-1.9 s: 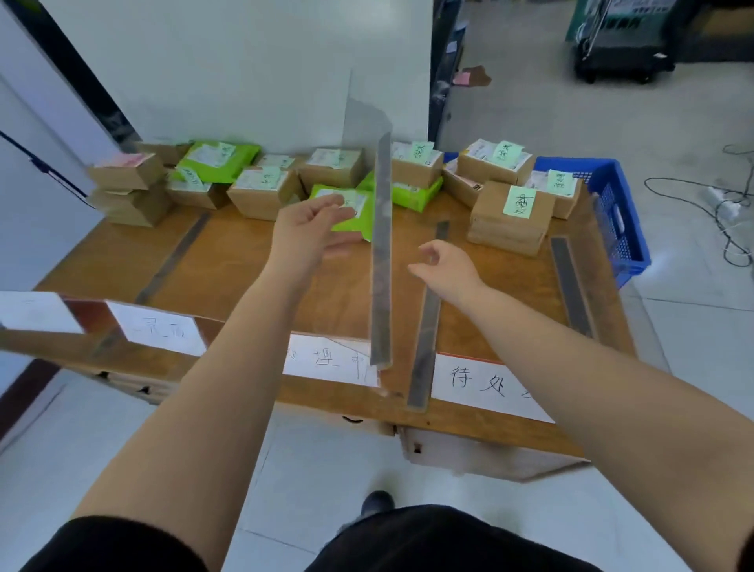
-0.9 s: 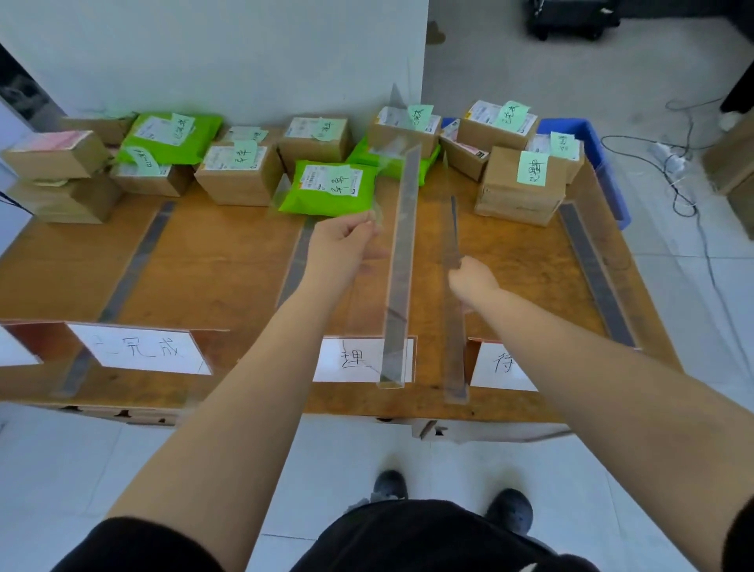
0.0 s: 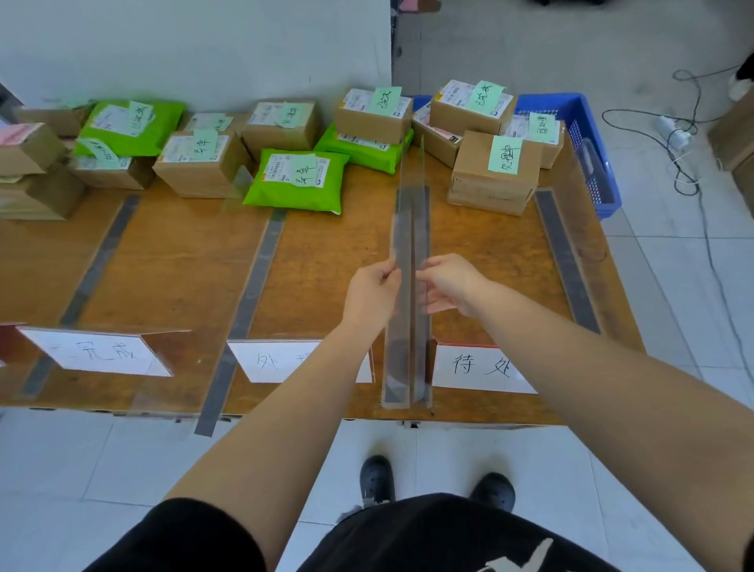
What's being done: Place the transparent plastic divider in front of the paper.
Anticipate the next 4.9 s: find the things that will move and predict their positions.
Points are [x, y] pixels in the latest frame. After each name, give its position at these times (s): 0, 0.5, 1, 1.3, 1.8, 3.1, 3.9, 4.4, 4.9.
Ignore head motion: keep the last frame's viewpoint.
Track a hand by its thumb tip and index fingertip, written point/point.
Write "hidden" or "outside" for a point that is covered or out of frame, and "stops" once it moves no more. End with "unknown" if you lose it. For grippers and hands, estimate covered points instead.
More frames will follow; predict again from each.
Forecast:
transparent plastic divider with dark strip: [401, 295] [397, 295] [397, 299] [397, 299] [392, 282] stops
transparent plastic divider with dark strip: [421, 295] [417, 293] [417, 298] [418, 299] [337, 297] stops
transparent plastic divider with dark strip: [575, 271] [575, 271] [575, 271] [575, 271] [575, 271] [641, 274] [167, 345] outside outside
transparent plastic divider with dark strip: [580, 271] [580, 271] [580, 271] [580, 271] [580, 271] [652, 274] [191, 333] outside outside
left hand: [400, 267]/[404, 254] [416, 292]/[411, 272] [421, 305]/[415, 279] [415, 299]/[412, 281] [500, 242]/[486, 219] [649, 295]/[628, 280] [143, 369]/[130, 345] outside outside
right hand: [415, 277]/[417, 267] [403, 267]/[405, 269] [403, 280]/[403, 280] [401, 278]/[401, 283] [527, 242]/[528, 225] [738, 262]/[720, 279] [242, 306]/[226, 320] outside outside

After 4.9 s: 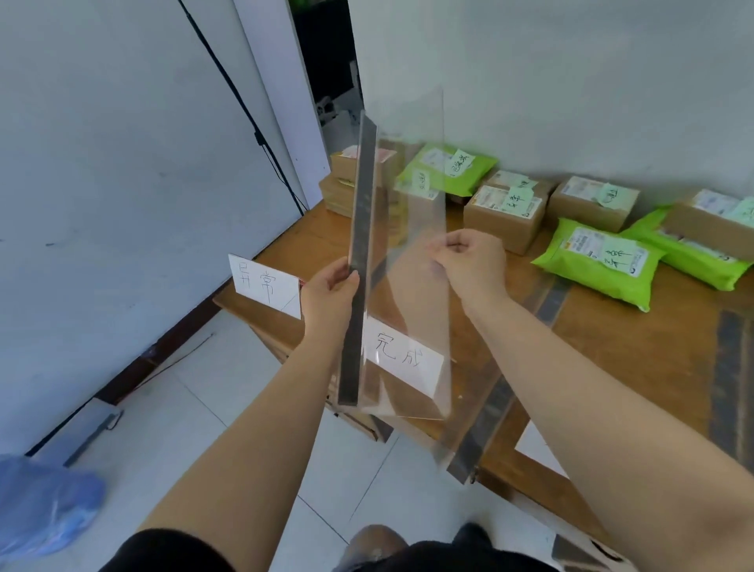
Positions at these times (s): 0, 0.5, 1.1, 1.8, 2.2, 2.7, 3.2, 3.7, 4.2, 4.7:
transparent plastic divider with dark strip: [371, 262] [367, 247] [370, 245] [382, 261] [398, 267] [407, 267] [409, 274] [399, 279] [399, 264] [392, 252]
transparent plastic divider with dark strip: [384, 262] [391, 257] [433, 279] [473, 348] [480, 363] [483, 366] [483, 366] [489, 364] [489, 345] [471, 340]
transparent plastic divider with dark strip: [507, 383] [507, 383] [507, 383] [507, 383] [507, 383] [511, 380] [511, 383] [514, 378] [510, 357] [488, 352]
left hand: [352, 271]/[354, 256] [361, 242]/[367, 234] [366, 238]/[370, 232] [379, 257]/[378, 247] [394, 263]/[394, 253] [403, 263]/[404, 252] [406, 268]/[405, 258] [393, 273]/[393, 261] [392, 263]/[392, 252] [391, 251]/[391, 243]
right hand: [425, 243]/[429, 248] [440, 232]/[431, 226] [488, 246]/[480, 247] [526, 313]/[514, 315] [519, 325]/[511, 336] [518, 341]/[529, 340] [522, 346]/[525, 350] [524, 339]/[526, 341] [520, 308]/[527, 316] [505, 308]/[514, 317]

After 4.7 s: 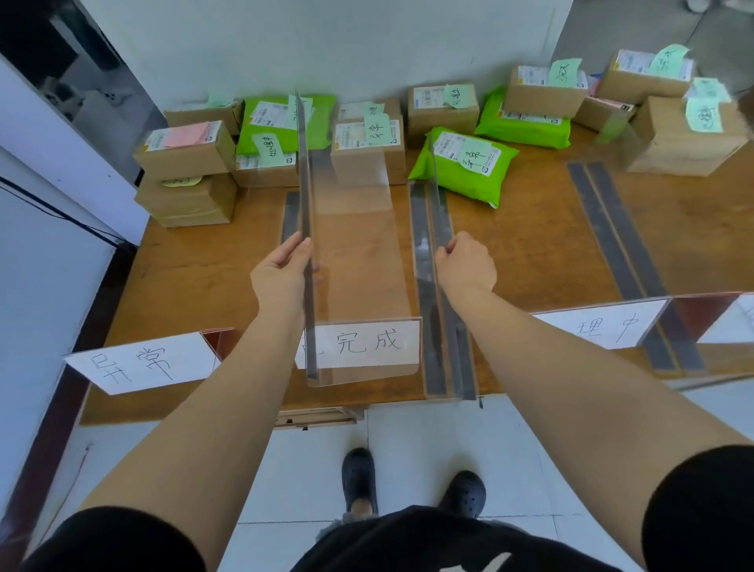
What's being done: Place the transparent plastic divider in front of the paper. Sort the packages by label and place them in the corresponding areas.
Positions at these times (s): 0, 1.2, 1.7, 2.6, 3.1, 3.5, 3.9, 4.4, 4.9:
transparent plastic divider with dark strip: [320, 245] [225, 265] [246, 281] [259, 305] stops
transparent plastic divider with dark strip: [425, 289] [368, 259] stops
transparent plastic divider with dark strip: [451, 292] [467, 236] stops
cardboard box with pink note: [185, 149] [185, 149] [185, 149] [185, 149] [185, 149] [185, 149] [185, 149] [189, 154] [204, 149]
left hand: [309, 243]/[300, 234] [188, 289]/[184, 269] [213, 296]/[209, 273] [250, 326]/[252, 304] [249, 311]/[257, 287] [208, 277]/[208, 253] [115, 217]/[110, 200] [125, 165]/[119, 156] [139, 154]/[143, 144]
right hand: [446, 244]/[454, 248] [241, 235]/[220, 237] [241, 242]/[232, 242] [244, 267]/[250, 274] [242, 277]/[248, 285] [228, 252]/[240, 232] [167, 198]/[187, 175] [174, 136]/[203, 118] [192, 129]/[218, 115]

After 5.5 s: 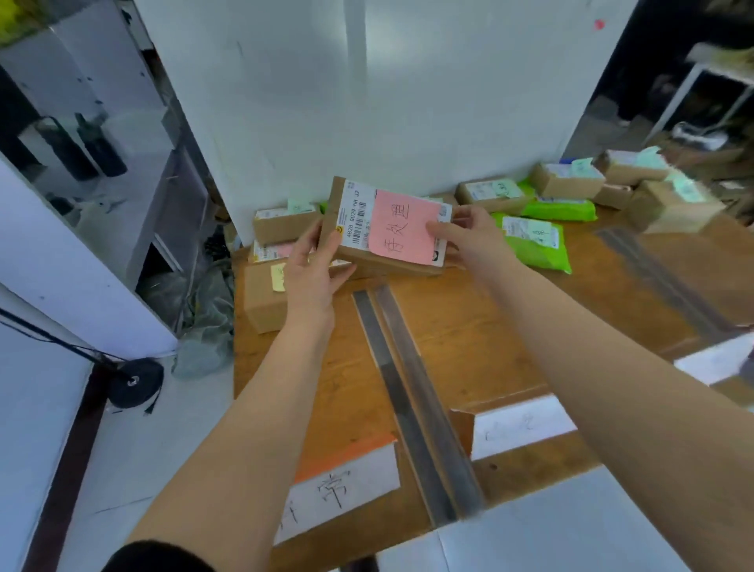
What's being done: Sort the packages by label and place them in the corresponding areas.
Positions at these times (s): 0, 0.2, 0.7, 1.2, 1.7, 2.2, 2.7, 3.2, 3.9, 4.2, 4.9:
cardboard box with pink note: [389, 226] [501, 259] outside outside outside outside outside [729, 275] stops
plain cardboard box with green note: [673, 204] [673, 204] [673, 204] [673, 204] [673, 204] [673, 204] [673, 204] [673, 204] [674, 203] [676, 214] outside
left hand: [338, 235]/[327, 221] [440, 250]/[436, 236] outside outside outside outside outside/[748, 252] [750, 281]/[723, 273] [727, 197]/[701, 195] [717, 206]/[691, 208] outside
right hand: [426, 225]/[443, 215] [553, 268]/[554, 251] outside outside outside outside outside outside/[730, 279] [692, 189]/[678, 175] [696, 198]/[685, 197] outside

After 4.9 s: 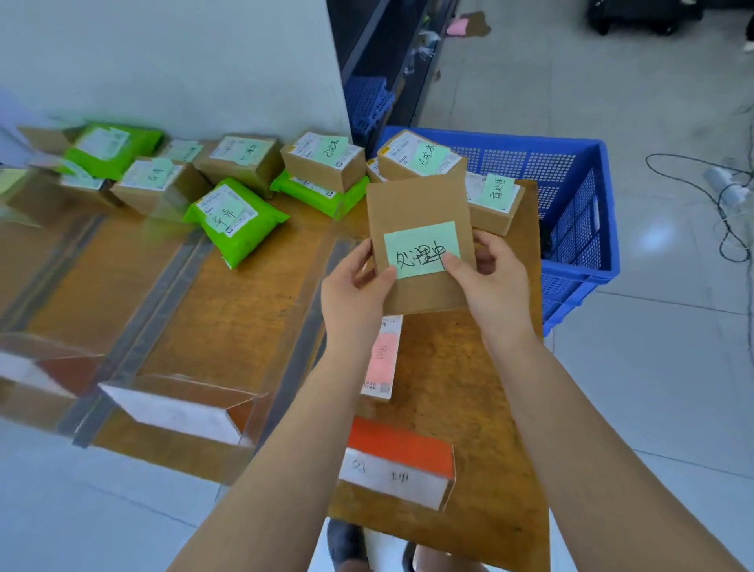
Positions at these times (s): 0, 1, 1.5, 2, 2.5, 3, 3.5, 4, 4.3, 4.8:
plain cardboard box with green note: [422, 244] outside [49, 314] [166, 297] [187, 304] stops
green mailer bag with green note: [236, 219] [236, 219] [236, 219] [236, 219] [236, 219] [226, 218] [247, 228] [207, 162] [109, 160] outside
left hand: [389, 273]/[374, 240] outside outside [135, 307]/[138, 280] [158, 305]/[162, 283] [194, 225]/[192, 220] [220, 225]/[219, 228] [164, 166]/[162, 162] [43, 166]/[31, 162] outside
right hand: [444, 249]/[465, 228] outside [56, 321]/[95, 295] [172, 300]/[194, 292] [187, 305]/[223, 297] [211, 211]/[237, 200] [232, 218]/[267, 201] [187, 171]/[219, 153] [80, 162]/[116, 138] outside

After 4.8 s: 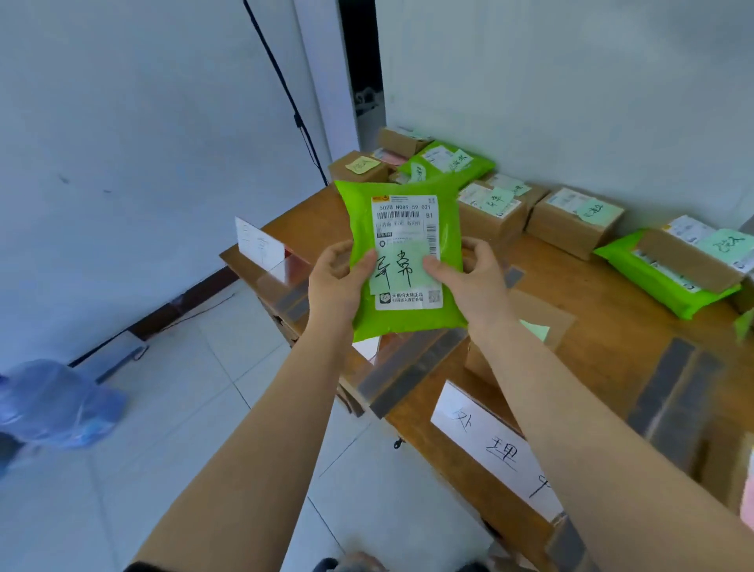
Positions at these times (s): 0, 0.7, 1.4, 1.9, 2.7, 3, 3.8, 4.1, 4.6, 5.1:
green mailer bag with green note: [403, 257] [162, 325] [147, 244] [220, 174] [292, 196] [301, 213] stops
cardboard box with yellow note: [359, 171] [359, 171] [359, 171] [359, 171] [359, 171] [359, 171] [357, 174] [341, 147] [286, 123] [282, 142]
left hand: [378, 252]/[362, 246] [107, 331]/[88, 327] [108, 239]/[100, 236] [196, 167]/[193, 160] [279, 189]/[286, 185] [289, 206]/[296, 201] [343, 166]/[342, 169] [323, 142]/[327, 136] [272, 123]/[279, 107] [271, 131]/[285, 120]
right hand: [421, 257]/[448, 241] [164, 331]/[202, 306] [150, 245]/[180, 231] [222, 173]/[246, 168] [293, 192]/[313, 198] [303, 210]/[324, 218] [363, 169]/[388, 169] [345, 148]/[376, 147] [285, 130]/[306, 129] [274, 147]/[294, 150]

